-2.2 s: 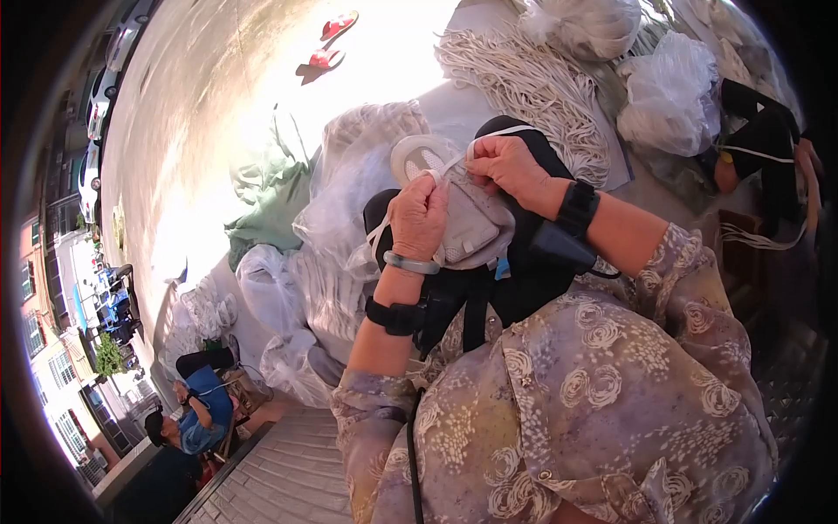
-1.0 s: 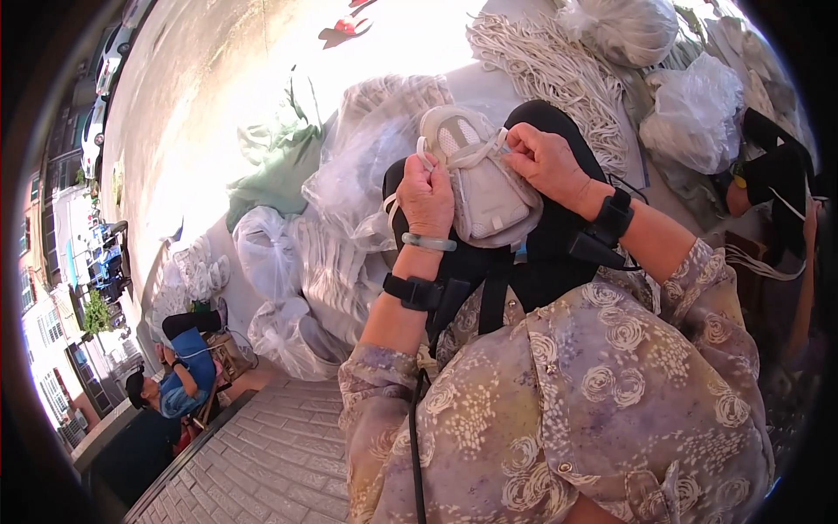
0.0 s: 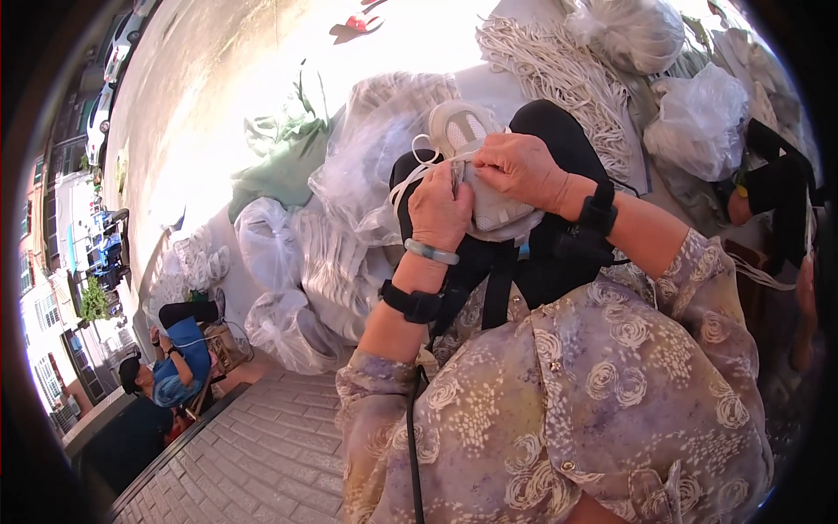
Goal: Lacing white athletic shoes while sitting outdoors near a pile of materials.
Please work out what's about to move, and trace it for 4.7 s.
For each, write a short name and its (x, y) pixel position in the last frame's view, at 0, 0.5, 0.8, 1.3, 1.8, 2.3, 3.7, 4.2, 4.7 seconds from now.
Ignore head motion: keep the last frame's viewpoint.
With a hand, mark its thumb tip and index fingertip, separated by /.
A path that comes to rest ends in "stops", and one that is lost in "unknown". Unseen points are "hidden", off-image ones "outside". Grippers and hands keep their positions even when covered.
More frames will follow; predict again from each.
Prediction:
white shoelace: (458, 156) (454, 158) (474, 159) (495, 161) (476, 143) (479, 142) (480, 147) (478, 155) (478, 157)
left hand: (463, 183)/(449, 162) (458, 178)/(461, 163) (454, 186)/(454, 166) (467, 176)/(462, 155) (489, 161)/(480, 164) (497, 160)/(483, 161) (453, 150)/(450, 133) (408, 155)/(409, 155) (422, 181)/(417, 180)
right hand: (483, 169)/(480, 164) (470, 169)/(468, 167) (545, 195)/(553, 194) (640, 201)/(641, 190) (506, 182)/(502, 143) (518, 166)/(509, 158) (512, 155)/(502, 141) (513, 129)/(507, 120) (502, 121)/(496, 112)

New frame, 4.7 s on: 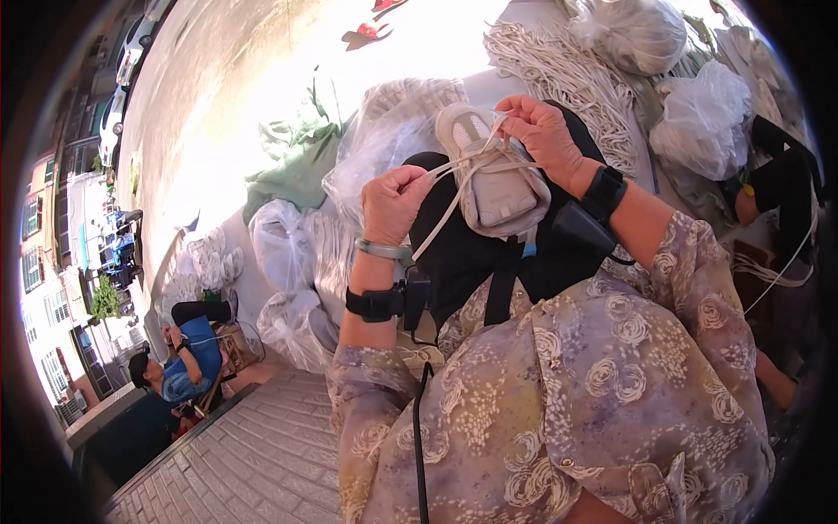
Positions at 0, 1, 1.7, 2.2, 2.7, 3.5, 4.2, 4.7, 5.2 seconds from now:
white shoelace: (479, 156) (479, 155) (467, 149) (467, 154) (482, 150) (483, 152) (484, 155) (496, 156) (483, 155)
left hand: (427, 180)/(422, 179) (429, 168)/(434, 174) (423, 121)/(434, 119) (412, 131)/(420, 135) (405, 139)/(423, 134) (398, 143)/(415, 152) (454, 172)/(451, 167) (466, 173)/(459, 168) (471, 173)/(452, 187)
right hand: (502, 121)/(495, 113) (518, 155)/(518, 152) (486, 164)/(502, 160) (501, 143)/(507, 146) (530, 147)/(529, 146) (533, 155)/(535, 130) (656, 151)/(652, 141) (626, 170)/(627, 166) (513, 154)/(514, 150)

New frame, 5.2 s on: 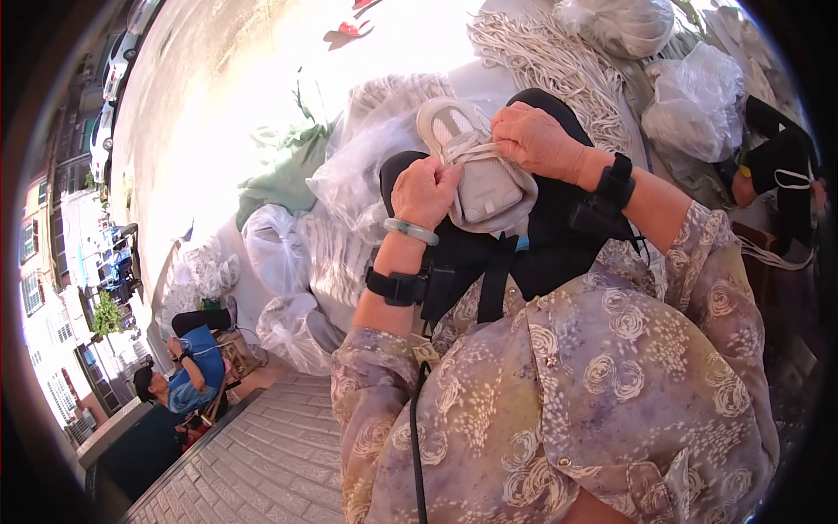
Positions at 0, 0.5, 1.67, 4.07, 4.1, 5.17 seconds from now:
right hand: (500, 146)/(501, 141) (472, 144)/(503, 149) (488, 134)/(495, 131) (625, 147)/(628, 162) (610, 152)/(612, 166) (499, 120)/(498, 125)

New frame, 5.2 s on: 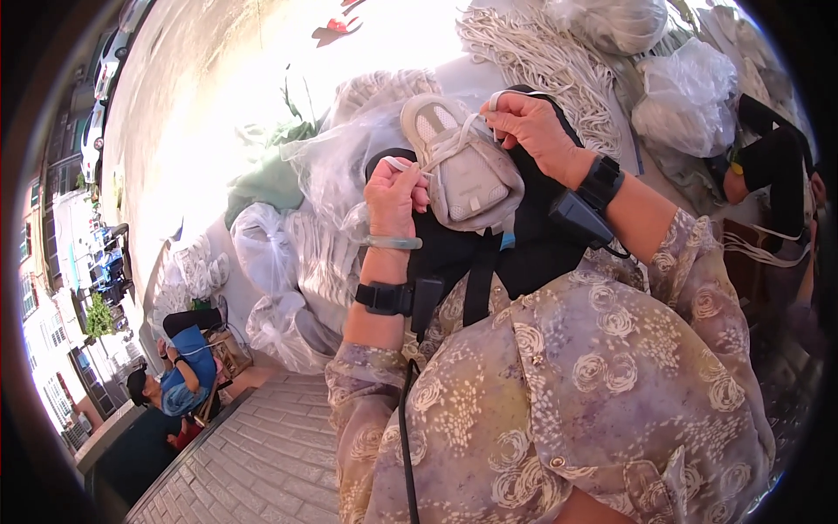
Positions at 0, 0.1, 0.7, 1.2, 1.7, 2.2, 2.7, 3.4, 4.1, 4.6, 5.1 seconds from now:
white shoelace: (452, 144) (452, 143) (453, 143) (452, 142) (452, 143) (454, 143) (435, 155) (451, 153) (467, 150) (445, 155) (456, 155)
left hand: (416, 163)/(413, 165) (420, 166)/(416, 164) (425, 169)/(426, 171) (422, 168)/(424, 169) (422, 162)/(424, 169) (437, 167)/(419, 171) (439, 182)/(434, 169) (440, 184)/(430, 174) (440, 165)/(439, 151) (373, 166)/(373, 159) (420, 164)/(418, 160)
right hand: (484, 116)/(483, 121) (485, 116)/(485, 122) (481, 125)/(486, 128) (480, 132)/(476, 124) (482, 137)/(492, 126) (492, 135)/(488, 132) (454, 167)/(453, 163) (541, 167)/(550, 167) (543, 156)/(531, 139) (558, 163)/(557, 161) (594, 175)/(590, 150)

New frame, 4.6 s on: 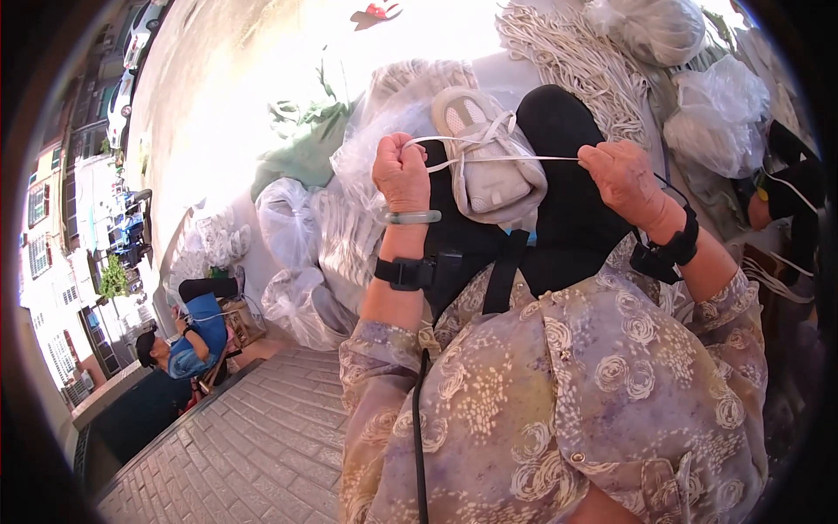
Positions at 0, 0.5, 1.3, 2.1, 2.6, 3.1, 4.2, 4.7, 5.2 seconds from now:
white athletic shoe: (487, 157) (494, 155) (500, 156) stops
white shoelace: (484, 141) (495, 143) (511, 129) (500, 142) (497, 139) (499, 141) (493, 145) stops
left hand: (411, 145)/(411, 138) (458, 148)/(457, 144) (509, 144)/(505, 137) (331, 317)/(326, 315) (467, 167)/(460, 163) (467, 171)/(464, 171) (377, 188)/(381, 185) (328, 264)/(329, 264) (310, 282)/(316, 292)
right hand: (594, 163)/(593, 160) (627, 179)/(625, 154) (528, 147)/(523, 140) (534, 159)/(535, 110) (530, 155)/(532, 113) (524, 122)/(527, 132) (555, 140)/(553, 137) (707, 129)/(703, 119) (746, 144)/(743, 155)

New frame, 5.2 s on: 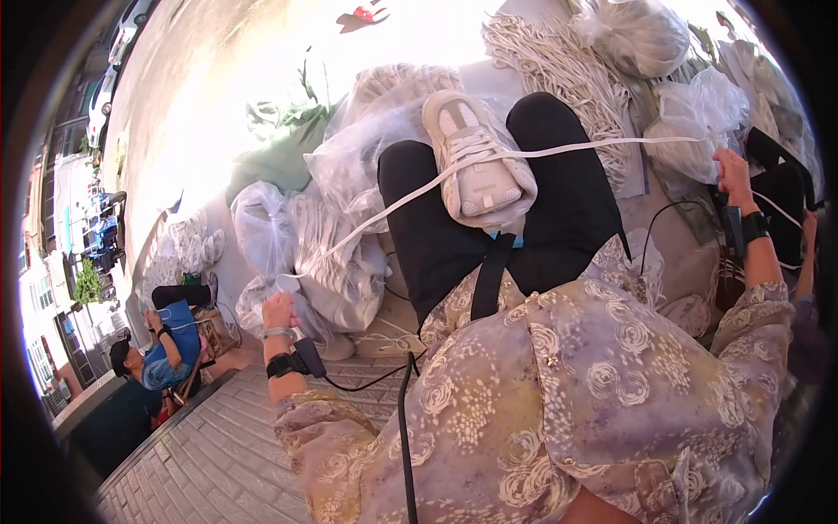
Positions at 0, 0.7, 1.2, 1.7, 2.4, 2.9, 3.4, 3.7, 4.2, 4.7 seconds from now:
white shoelace: (473, 153) (473, 146) (474, 148) (474, 150) (469, 149) (464, 146) (463, 145) (462, 145) (450, 155) (490, 143)
left hand: (286, 292)/(292, 301) (427, 143)/(433, 152) (418, 160)/(428, 164) (424, 165)/(429, 167) (438, 158)/(434, 160) (443, 159)/(436, 159) (453, 169)/(435, 171) (479, 181)/(454, 157) (456, 176)/(456, 165) (502, 176)/(496, 162)
right hand: (721, 149)/(718, 159) (508, 126)/(499, 125) (510, 131)/(511, 137) (504, 142)/(507, 138) (505, 165)/(504, 156) (496, 173)/(479, 154) (496, 173)/(481, 154) (493, 168)/(482, 158) (470, 169)/(471, 168) (575, 192)/(585, 190)

